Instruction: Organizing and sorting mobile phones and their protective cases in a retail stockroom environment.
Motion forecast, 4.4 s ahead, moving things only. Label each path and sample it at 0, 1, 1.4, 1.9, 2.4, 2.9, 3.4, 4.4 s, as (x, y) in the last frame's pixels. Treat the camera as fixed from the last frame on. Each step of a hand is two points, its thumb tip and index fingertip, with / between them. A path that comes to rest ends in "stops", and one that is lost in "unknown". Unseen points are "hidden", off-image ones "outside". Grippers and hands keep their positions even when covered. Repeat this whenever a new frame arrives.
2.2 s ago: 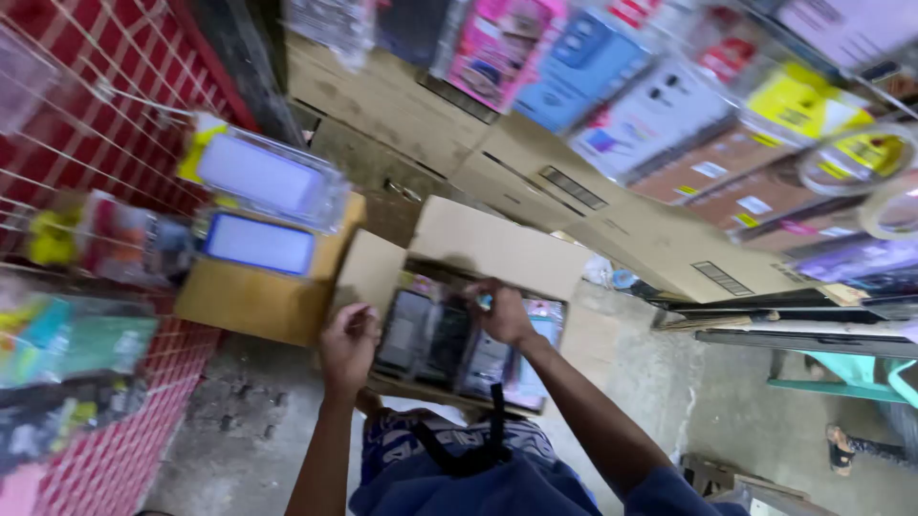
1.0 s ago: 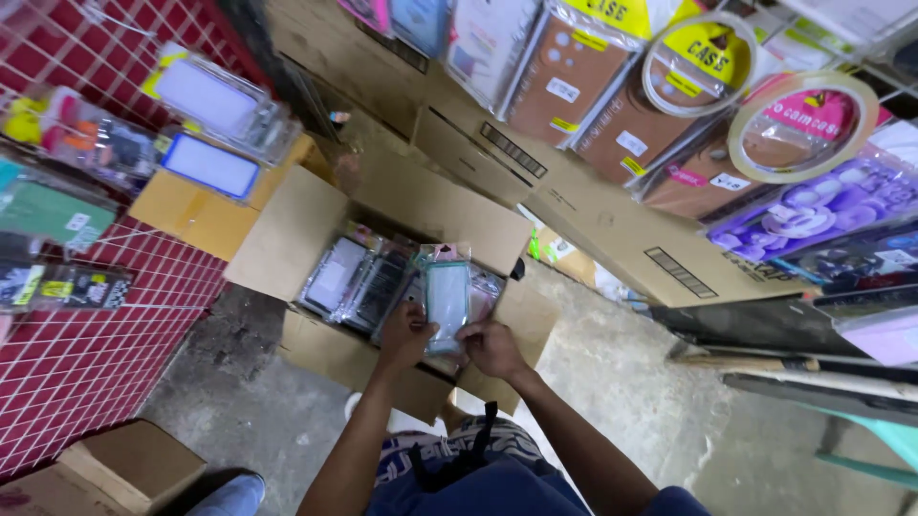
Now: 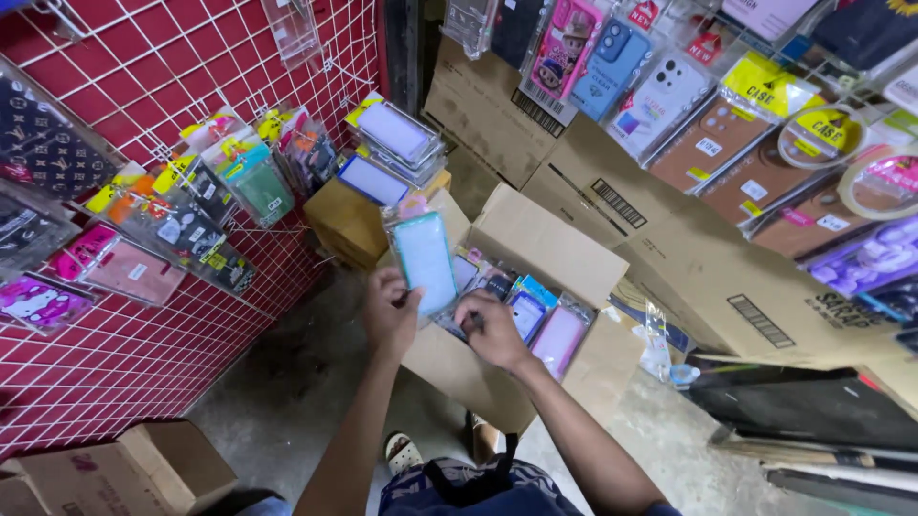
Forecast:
teal phone case with stickers: (425, 262) (411, 258) (437, 220) (460, 204) (467, 204) (447, 180) (434, 162) (404, 120)
clear plastic sleeve: (422, 255) (399, 249) (426, 212) (447, 198) (431, 181) (383, 143) (356, 134) (375, 179)
left hand: (423, 290)/(399, 274) (416, 285)/(408, 280) (441, 251)/(437, 250) (457, 237)/(456, 238) (419, 217)/(422, 211) (385, 179)/(394, 177) (339, 157)/(345, 156) (365, 194)/(368, 190)
right hand: (471, 324)/(459, 320) (470, 286)/(460, 291) (478, 258)/(475, 252) (496, 242)/(491, 237) (505, 242)/(498, 241) (452, 227)/(469, 193) (461, 199)/(454, 189) (441, 135)/(403, 147)

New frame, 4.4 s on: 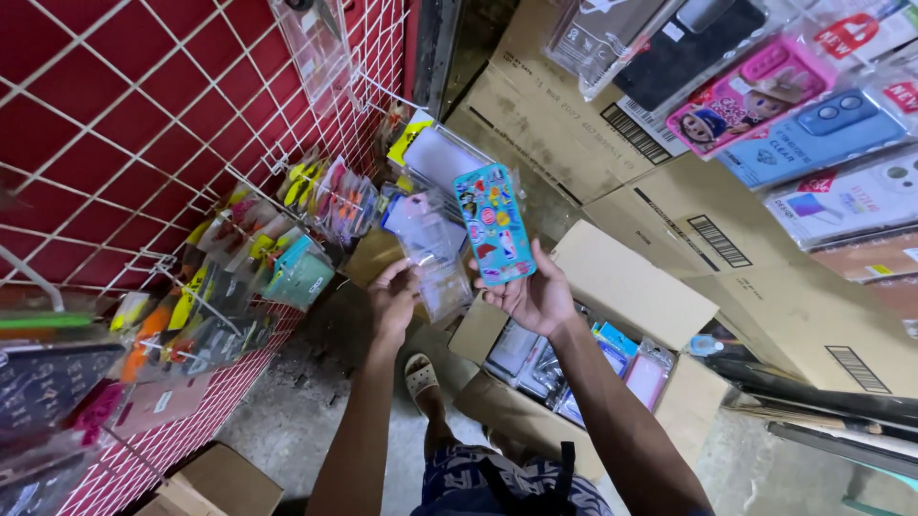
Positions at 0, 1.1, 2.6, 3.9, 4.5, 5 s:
teal phone case with stickers: (493, 224) (424, 239) (417, 237) stops
clear plastic sleeve: (430, 255) (419, 239) stops
dark blue phone case: (600, 370) (600, 370) (600, 370) (608, 391) (596, 377) (556, 382)
clear sleeve with blue header: (607, 357) (607, 357) (607, 357) (613, 382) (590, 363) (547, 366)
left hand: (418, 271)/(418, 262) (420, 252)/(415, 240) (442, 291)/(435, 277) (586, 413)/(580, 400) (576, 387)/(561, 374) (535, 393)/(517, 372)
right hand: (538, 236)/(484, 245) (439, 281)/(446, 248) (520, 306)/(528, 277) (613, 432)/(609, 413) (629, 419)/(624, 411) (603, 447)/(605, 429)

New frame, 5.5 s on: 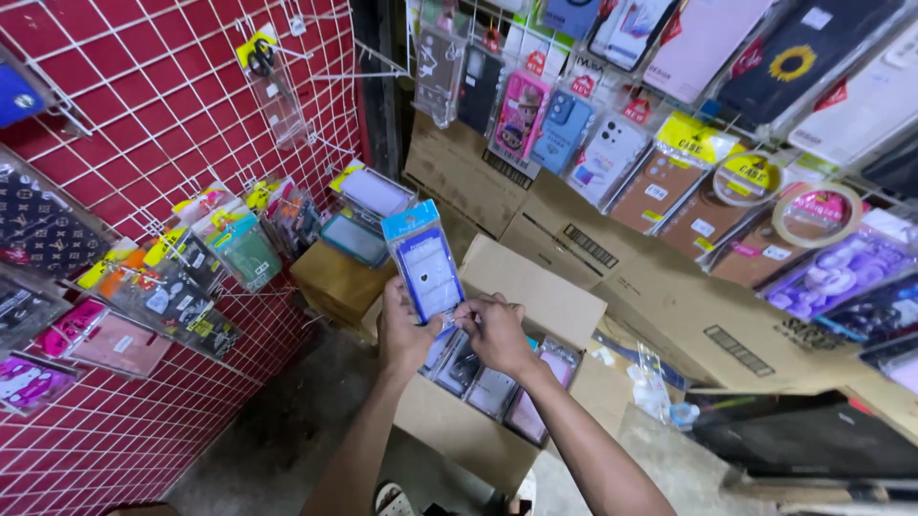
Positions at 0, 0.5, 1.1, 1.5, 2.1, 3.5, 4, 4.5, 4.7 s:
dark blue phone case: (429, 274) (518, 268) (531, 253) (488, 229) (446, 234) (569, 324) (596, 361) (601, 336) (586, 328)
clear sleeve with blue header: (425, 262) (515, 257) (520, 243) (477, 219) (435, 224) (514, 284) (516, 309) (464, 316) (481, 321)
left hand: (441, 317)/(410, 277) (506, 309)/(477, 267) (507, 287)/(461, 259) (491, 263)/(455, 243) (461, 271)/(426, 242) (493, 311)/(486, 323) (488, 324)/(475, 317) (446, 341)/(439, 333) (457, 347)/(454, 339)
right hand: (461, 323)/(457, 321) (529, 313)/(521, 312) (552, 310)/(545, 306) (511, 280)/(508, 282) (488, 285)/(477, 284) (550, 377)/(556, 321) (600, 403)/(573, 369) (613, 335)/(564, 354) (598, 330)/(554, 343)

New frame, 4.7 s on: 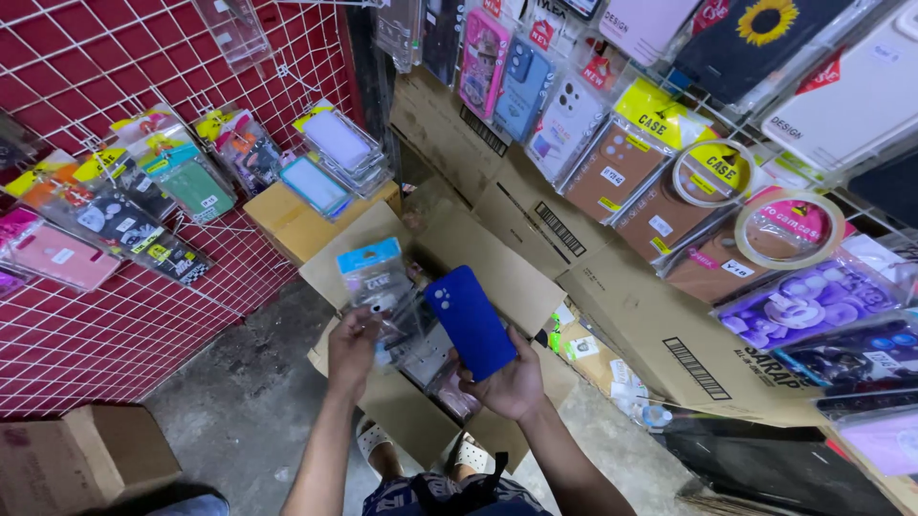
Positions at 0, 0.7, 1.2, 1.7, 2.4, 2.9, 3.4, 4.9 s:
dark blue phone case: (470, 322) (450, 307) (462, 309) (453, 300) (343, 266) (299, 199) (312, 185) (313, 188)
clear sleeve with blue header: (383, 297) (396, 297) (408, 307) (420, 292) (326, 254) (289, 191) (307, 181) (307, 183)
left hand: (375, 318)/(376, 309) (386, 319)/(387, 305) (398, 328)/(399, 311) (433, 326)/(423, 300) (341, 277)/(324, 262) (292, 208)/(282, 194) (315, 203)/(301, 190) (397, 331)/(390, 320)
right hand: (513, 325)/(463, 331) (484, 315)/(436, 317) (495, 317)/(449, 318) (453, 344)/(469, 307) (370, 292)/(372, 272) (325, 220)/(326, 207) (335, 196)/(326, 181) (458, 354)/(453, 343)

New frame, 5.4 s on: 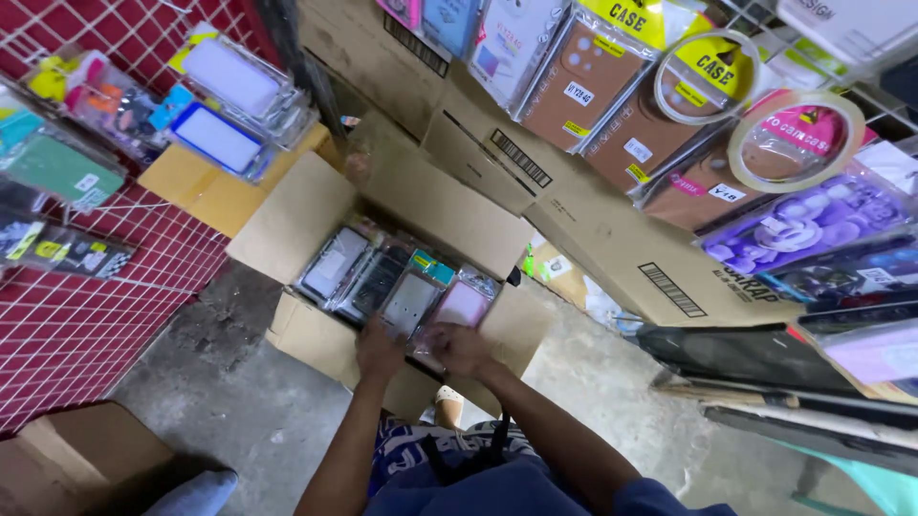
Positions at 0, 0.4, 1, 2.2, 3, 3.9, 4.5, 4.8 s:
brown phone case: (409, 305) (415, 306) (411, 288) (297, 146) (286, 143) (320, 198) (339, 236) (336, 234)
clear sleeve with teal header: (413, 295) (420, 295) (413, 279) (291, 128) (281, 128) (310, 183) (325, 220) (321, 217)
left hand: (402, 334)/(376, 310) (407, 333)/(377, 307) (405, 323)/(395, 316) (300, 191)/(283, 157) (300, 195)/(273, 156) (332, 234)/(306, 207) (330, 252)/(325, 244) (306, 241)/(313, 235)
right hand: (435, 348)/(427, 332) (433, 346)/(428, 323) (429, 319)/(427, 292) (325, 210)/(326, 191) (308, 210)/(307, 206) (371, 256)/(366, 248) (381, 280)/(377, 278) (379, 280)/(373, 275)

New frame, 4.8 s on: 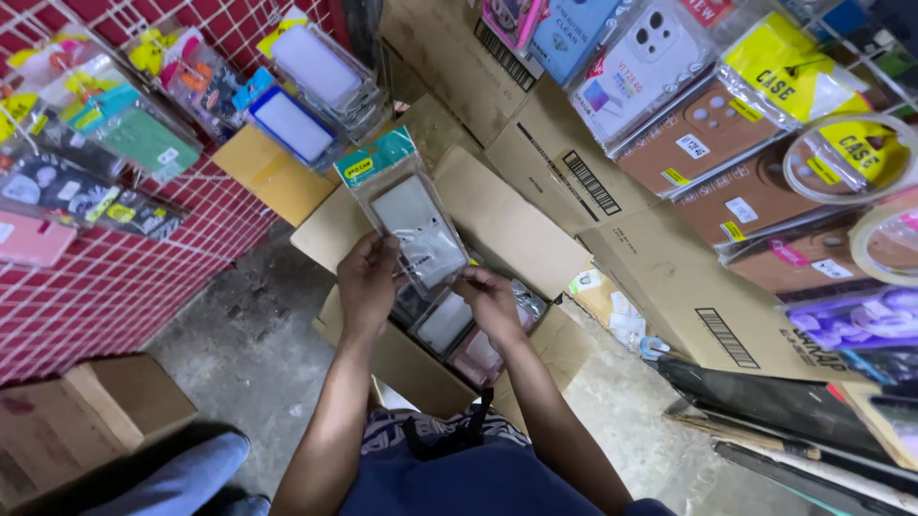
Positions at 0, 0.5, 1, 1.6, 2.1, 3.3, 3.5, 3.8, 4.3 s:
brown phone case: (419, 234) (397, 217) (383, 256) (423, 264) (513, 244) (480, 209) (405, 176) (302, 120) (277, 108)
clear sleeve with teal header: (406, 215) (384, 197) (342, 186) (304, 179) (377, 224) (367, 208) (330, 177) (300, 113) (262, 95)
left hand: (393, 239)/(397, 233) (357, 217)/(365, 208) (319, 208)/(336, 199) (284, 207)/(294, 200) (357, 240)/(358, 229) (357, 230)/(356, 223) (321, 206)/(320, 197) (302, 161)/(298, 150) (287, 140)/(275, 132)
right hand: (454, 283)/(448, 277) (430, 274)/(426, 267) (388, 305)/(405, 271) (429, 319)/(437, 275) (550, 267)/(504, 247) (507, 240)/(472, 218) (405, 215)/(409, 187) (300, 175)/(325, 136) (273, 149)/(285, 109)

